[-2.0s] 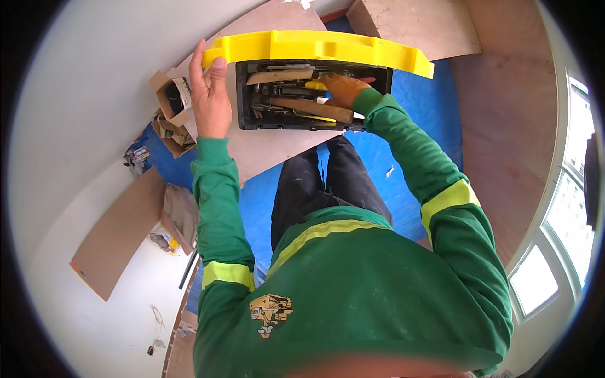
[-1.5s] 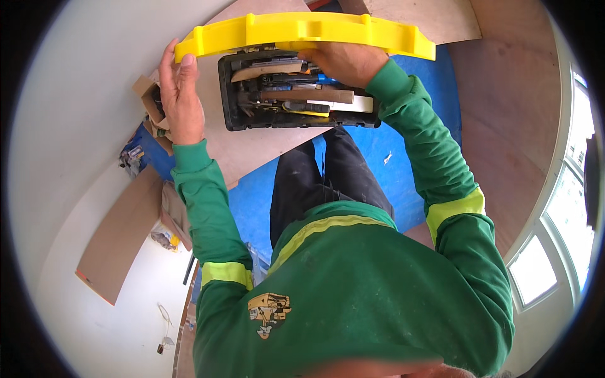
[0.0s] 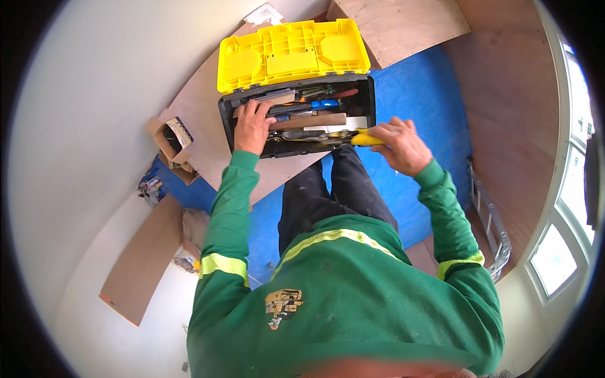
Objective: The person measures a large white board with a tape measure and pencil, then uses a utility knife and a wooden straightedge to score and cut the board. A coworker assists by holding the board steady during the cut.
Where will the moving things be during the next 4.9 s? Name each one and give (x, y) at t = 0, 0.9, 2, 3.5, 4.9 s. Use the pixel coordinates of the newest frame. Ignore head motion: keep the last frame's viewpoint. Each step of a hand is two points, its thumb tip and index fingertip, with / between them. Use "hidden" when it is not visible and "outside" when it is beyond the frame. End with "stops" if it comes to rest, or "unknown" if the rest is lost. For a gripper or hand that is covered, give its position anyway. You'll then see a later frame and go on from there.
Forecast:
yellow-handled tin snips: (348, 139) (313, 136) (313, 136) hidden hidden
long blue and black hand tool: (302, 107) (264, 196) (264, 174) hidden hidden
yellow pencil: hidden hidden hidden (222, 294) (210, 344)
left hand: (273, 120)/(268, 103) (236, 215)/(227, 206) (248, 172)/(241, 161) (308, 273)/(310, 269) (273, 315)/(273, 314)
right hand: (377, 149)/(372, 135) (295, 113)/(294, 107) (309, 104)/(314, 98) (223, 296)/(220, 293) (212, 346)/(212, 343)

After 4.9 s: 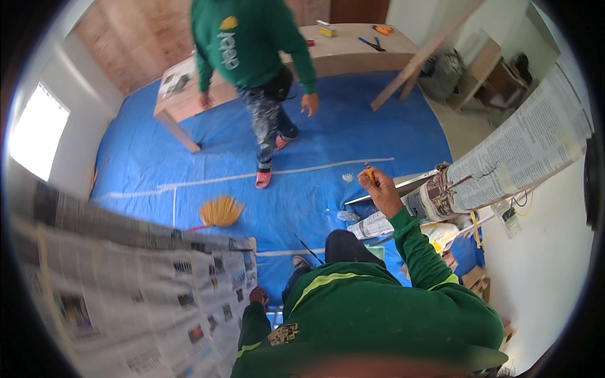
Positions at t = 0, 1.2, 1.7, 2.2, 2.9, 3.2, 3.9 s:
yellow pencil: (370, 174) (381, 139) (351, 116) (378, 97) (381, 124) (328, 134) (352, 127)
red tape measure with yellow blade: (310, 43) (310, 43) (312, 58) (367, 80) (440, 95) (515, 94) (439, 142)
left hand: (260, 286)/(263, 288) (314, 65)/(309, 55) (313, 63)/(311, 58) (363, 86)/(364, 92) (433, 101)/(438, 109) (514, 98)/(516, 101) (443, 174)/(443, 178)
right hand: (361, 178)/(361, 180) (377, 136)/(376, 142) (347, 111)/(346, 117) (375, 89)/(375, 97) (383, 114)/(382, 120) (334, 132)/(332, 135) (357, 126)/(353, 129)

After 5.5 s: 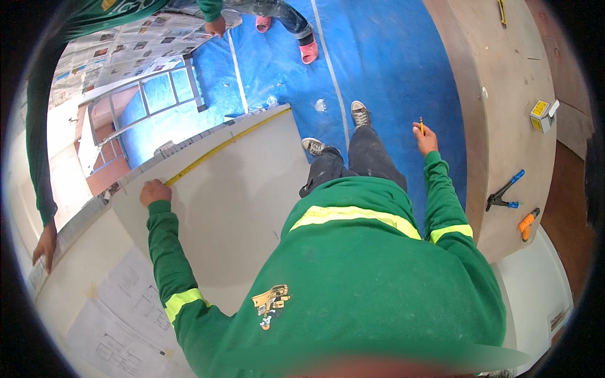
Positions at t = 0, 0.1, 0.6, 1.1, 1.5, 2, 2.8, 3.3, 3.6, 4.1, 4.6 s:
yellow pencil: (422, 126) (412, 125) (406, 111) (272, 116) (205, 139) (179, 144) (173, 155) (172, 155) (174, 147) (179, 142) (219, 146)
red tape measure with yellow blade: (160, 188) (163, 185) (158, 183) (164, 174) (169, 170) (167, 172) (162, 184) (158, 185) (148, 192) (136, 196) (130, 197)
left hand: (162, 185)/(158, 185) (167, 183)/(162, 183) (163, 178)/(158, 178) (165, 171)/(164, 171) (169, 169)/(169, 171) (168, 169)/(167, 169) (163, 182)/(162, 184) (159, 179)/(156, 182) (150, 186)/(146, 190) (140, 189)/(136, 193) (134, 190)/(130, 191)
right hand: (413, 128)/(413, 125) (405, 127)/(404, 124) (398, 114)/(397, 110) (263, 124)/(266, 127) (197, 143)/(204, 145) (176, 154)/(177, 147) (174, 166)/(176, 160) (174, 166)/(178, 163) (175, 158)/(177, 155) (181, 151)/(182, 146) (208, 134)/(206, 144)

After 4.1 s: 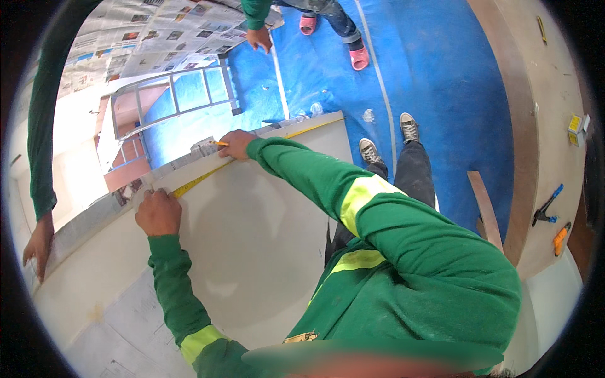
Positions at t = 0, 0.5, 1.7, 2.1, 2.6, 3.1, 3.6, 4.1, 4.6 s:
yellow pencil: (220, 144) (274, 152) (266, 144) (274, 130) (274, 131) (268, 133) stops
red tape measure with yellow blade: (163, 203) (156, 204) (152, 197) (150, 200) stops
left hand: (169, 195)/(163, 200) (161, 196)/(156, 197) (154, 191)/(151, 192) (153, 193)/(148, 195) (155, 193)/(148, 195) (155, 193)/(145, 193) (152, 195)/(144, 198) stops
right hand: (222, 155)/(223, 149) (262, 137)/(258, 148) (253, 142)/(247, 148) (254, 136)/(252, 137) (260, 136)/(257, 141) (253, 139)/(251, 142) stops

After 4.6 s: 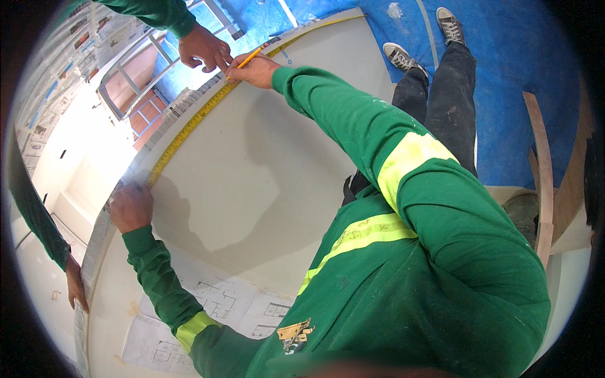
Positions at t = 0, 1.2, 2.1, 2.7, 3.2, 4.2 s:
yellow pencil: (246, 61) (245, 63) (488, 102) (445, 231) (465, 187) (381, 245)
red tape measure with yellow blade: (139, 195) (139, 196) (265, 198) (386, 270) (349, 334) (328, 323)
left hand: (140, 186)/(134, 191) (141, 186)/(134, 190) (267, 193)/(266, 192) (392, 268)/(388, 268) (351, 330)/(349, 333) (327, 322)/(327, 323)
right hand: (229, 77)/(230, 77) (229, 78)/(232, 77) (463, 96)/(457, 96) (439, 236)/(435, 232) (463, 190)/(457, 185) (375, 247)/(375, 242)

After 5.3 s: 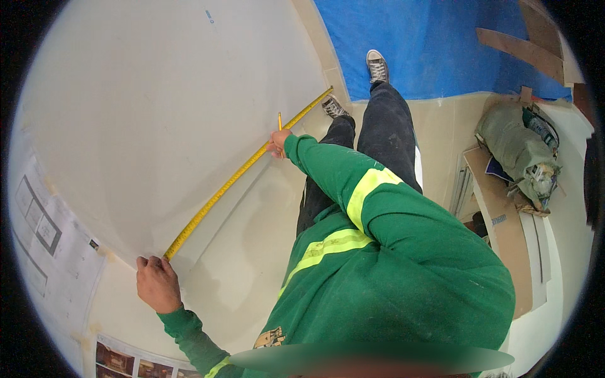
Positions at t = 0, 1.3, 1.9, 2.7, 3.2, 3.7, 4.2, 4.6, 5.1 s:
yellow pencil: (281, 129) (265, 157) (269, 155) (256, 157) (255, 157) (254, 157) (254, 158) (306, 137) (451, 149)
red tape measure with yellow blade: (160, 267) (171, 281) (171, 282) (167, 283) (166, 284) (173, 287) (174, 286) (195, 261) (232, 170)
left hand: (162, 263)/(158, 268) (173, 273)/(170, 278) (174, 274)/(169, 278) (171, 275)/(164, 280) (170, 275)/(164, 280) (178, 280)/(171, 283) (178, 280)/(172, 283) (200, 255)/(194, 260) (242, 170)/(233, 171)
right hand: (270, 130)/(270, 140) (247, 157)/(244, 169) (251, 165)/(249, 165) (245, 173)/(245, 172) (244, 172)/(244, 172) (245, 172)/(244, 172) (245, 174)/(246, 173) (285, 142)/(282, 142) (442, 140)/(435, 135)

